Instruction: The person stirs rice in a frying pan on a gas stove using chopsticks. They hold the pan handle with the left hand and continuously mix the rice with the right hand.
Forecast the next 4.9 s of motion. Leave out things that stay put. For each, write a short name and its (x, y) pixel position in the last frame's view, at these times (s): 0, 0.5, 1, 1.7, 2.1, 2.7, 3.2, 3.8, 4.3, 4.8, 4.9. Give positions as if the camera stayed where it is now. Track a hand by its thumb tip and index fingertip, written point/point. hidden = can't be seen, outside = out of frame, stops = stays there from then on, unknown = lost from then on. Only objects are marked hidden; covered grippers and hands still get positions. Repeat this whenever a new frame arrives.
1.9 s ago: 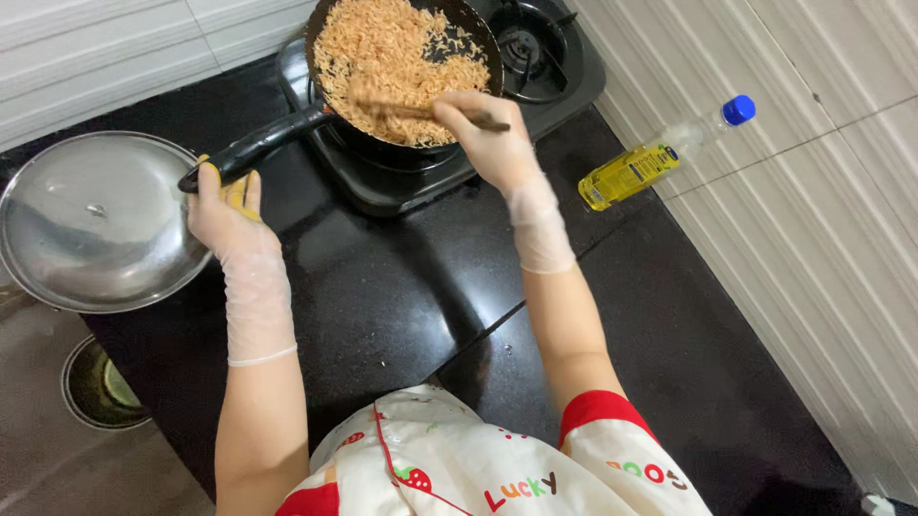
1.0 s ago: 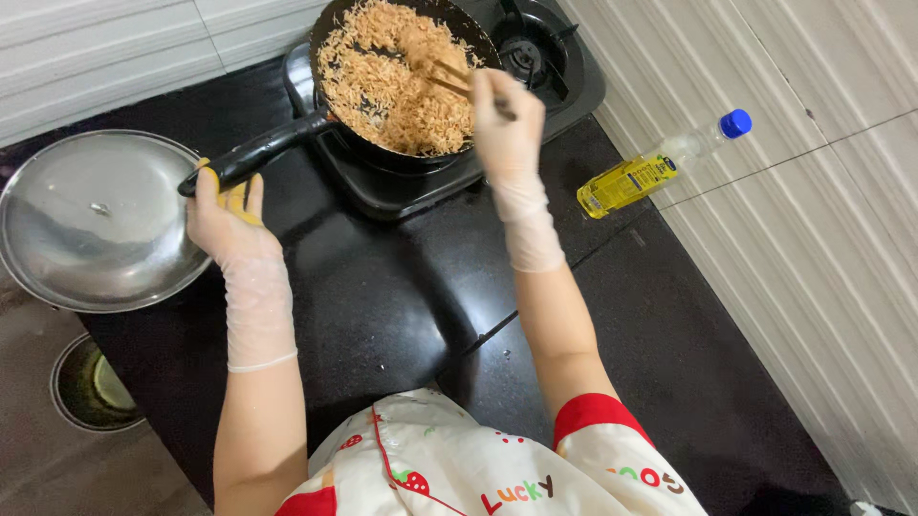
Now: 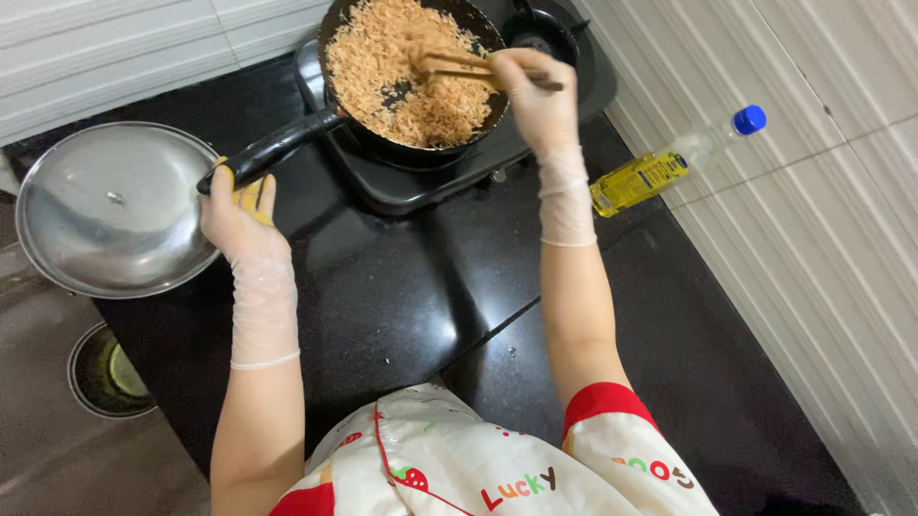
pair of wooden chopsticks: (485, 70) (464, 73) (508, 52) (504, 50) (464, 136) (467, 124) (472, 98) (470, 122) (483, 91) (459, 50) (462, 68)
right hand: (499, 59)/(493, 54) (468, 65)/(461, 60) (518, 29)/(513, 31) (508, 31)/(509, 29) (454, 122)/(452, 117) (454, 127)/(453, 119) (475, 110)/(476, 98) (483, 120)/(477, 112) (498, 85)/(492, 76) (472, 51)/(467, 44) (477, 68)/(474, 59)

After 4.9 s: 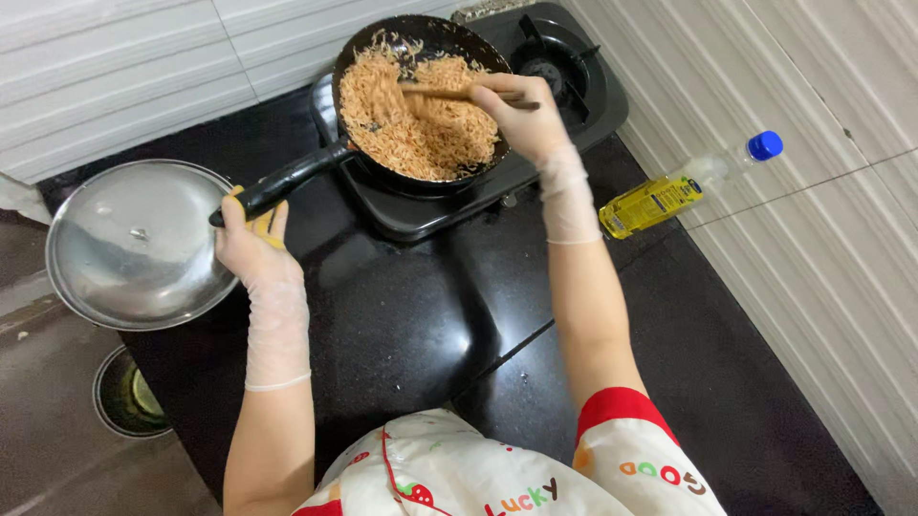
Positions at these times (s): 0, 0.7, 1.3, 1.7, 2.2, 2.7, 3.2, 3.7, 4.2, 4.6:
pair of wooden chopsticks: (465, 96) (404, 117) (500, 111) (455, 153) (499, 116) (508, 115) (469, 83) (528, 93) (469, 120) (392, 145)
orange fried rice: (417, 115) (417, 102) (417, 104) (411, 103) (412, 101) (404, 107) (407, 105) (413, 108) (412, 101) (417, 96)
right hand: (479, 96)/(476, 87) (411, 130)/(406, 113) (510, 95)/(499, 92) (466, 147)/(463, 136) (498, 104)/(493, 99) (523, 98)/(515, 95) (478, 74)/(472, 67) (544, 65)/(539, 69) (474, 117)/(477, 108) (411, 145)/(410, 133)

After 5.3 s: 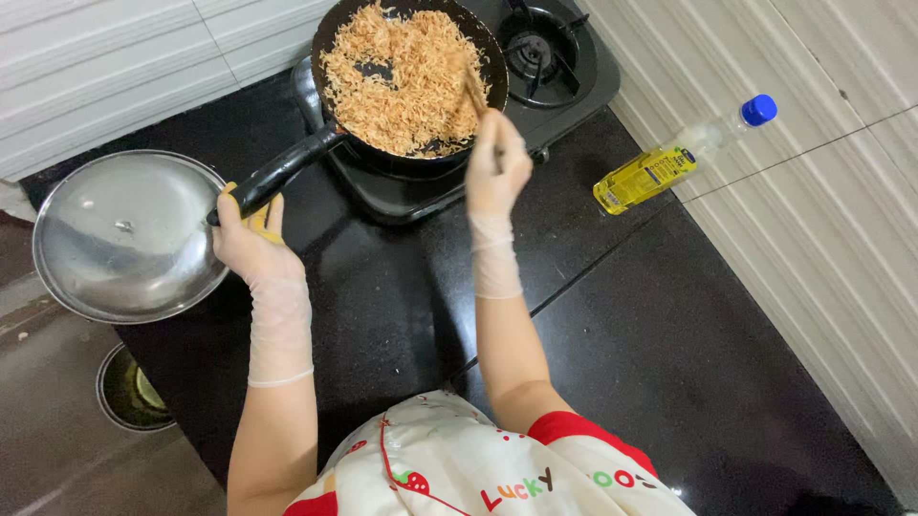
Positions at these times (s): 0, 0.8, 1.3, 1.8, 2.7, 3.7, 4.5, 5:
pair of wooden chopsticks: (482, 115) (504, 120) (444, 128) (499, 83) (392, 119) (443, 106) (495, 74) (412, 121)
right hand: (488, 119)/(489, 109) (517, 122)/(515, 114) (461, 129)/(457, 123) (515, 67)/(509, 69) (387, 121)/(386, 107) (461, 83)/(449, 91) (479, 57)/(486, 71) (401, 113)/(400, 106)

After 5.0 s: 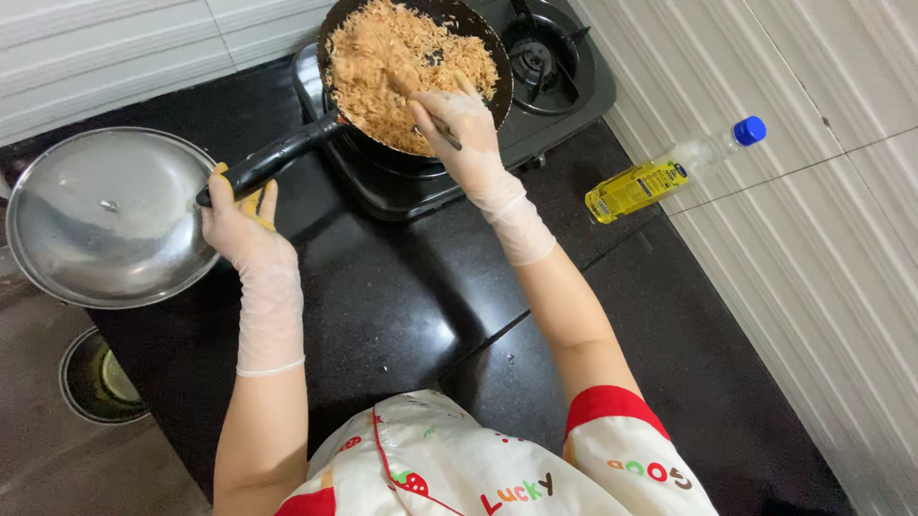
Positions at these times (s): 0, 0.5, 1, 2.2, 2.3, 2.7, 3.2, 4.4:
pair of wooden chopsticks: (425, 112) (458, 137) (504, 99) (495, 71) (509, 38) (471, 60) (406, 123) (434, 125)
orange fried rice: (406, 73) (415, 76) (412, 77) (418, 81) (421, 81) (414, 82) (428, 72) (429, 75)
right hand: (414, 103)/(414, 96) (462, 136)/(462, 130) (499, 92)/(500, 85) (502, 49)/(497, 51) (510, 19)/(504, 22) (469, 49)/(467, 45) (399, 117)/(400, 101) (442, 131)/(445, 113)

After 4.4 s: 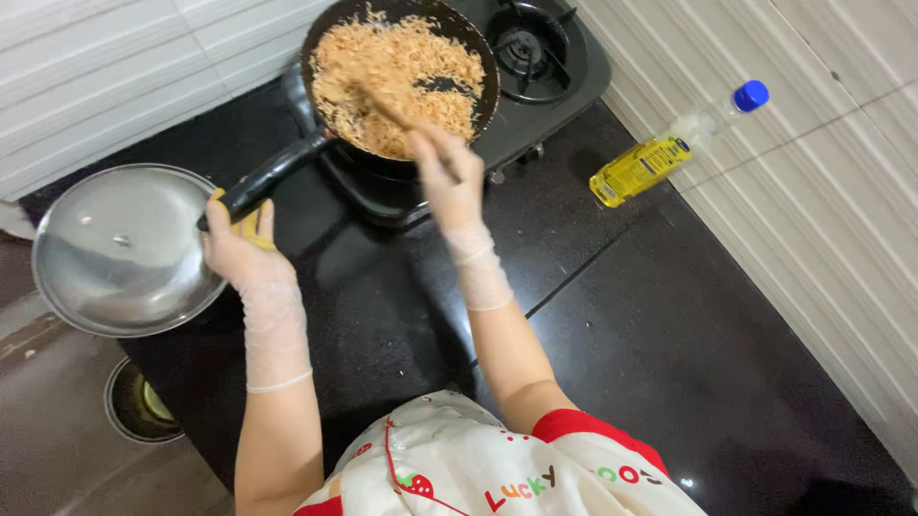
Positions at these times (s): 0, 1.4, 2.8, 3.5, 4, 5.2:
pair of wooden chopsticks: (407, 132) (424, 85) (442, 71) (491, 62) (448, 108) (424, 110)
right hand: (416, 137)/(418, 119) (421, 89)/(416, 79) (438, 64)/(435, 52) (503, 42)/(493, 41) (443, 104)/(441, 94) (430, 101)/(426, 92)

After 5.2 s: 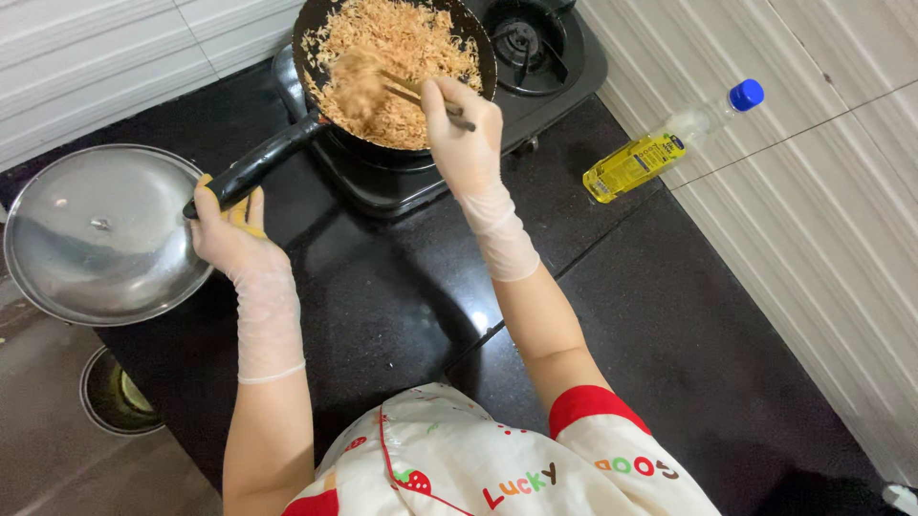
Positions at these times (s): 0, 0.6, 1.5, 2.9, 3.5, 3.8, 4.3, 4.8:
pair of wooden chopsticks: (425, 99) (508, 83) (450, 94) (473, 101) (508, 96) (461, 125) (418, 111) (468, 102)
right hand: (432, 89)/(428, 80) (527, 75)/(516, 69) (455, 82)/(452, 77) (485, 107)/(481, 100) (516, 97)/(513, 89) (465, 121)/(466, 111) (410, 111)/(415, 94) (464, 104)/(475, 90)

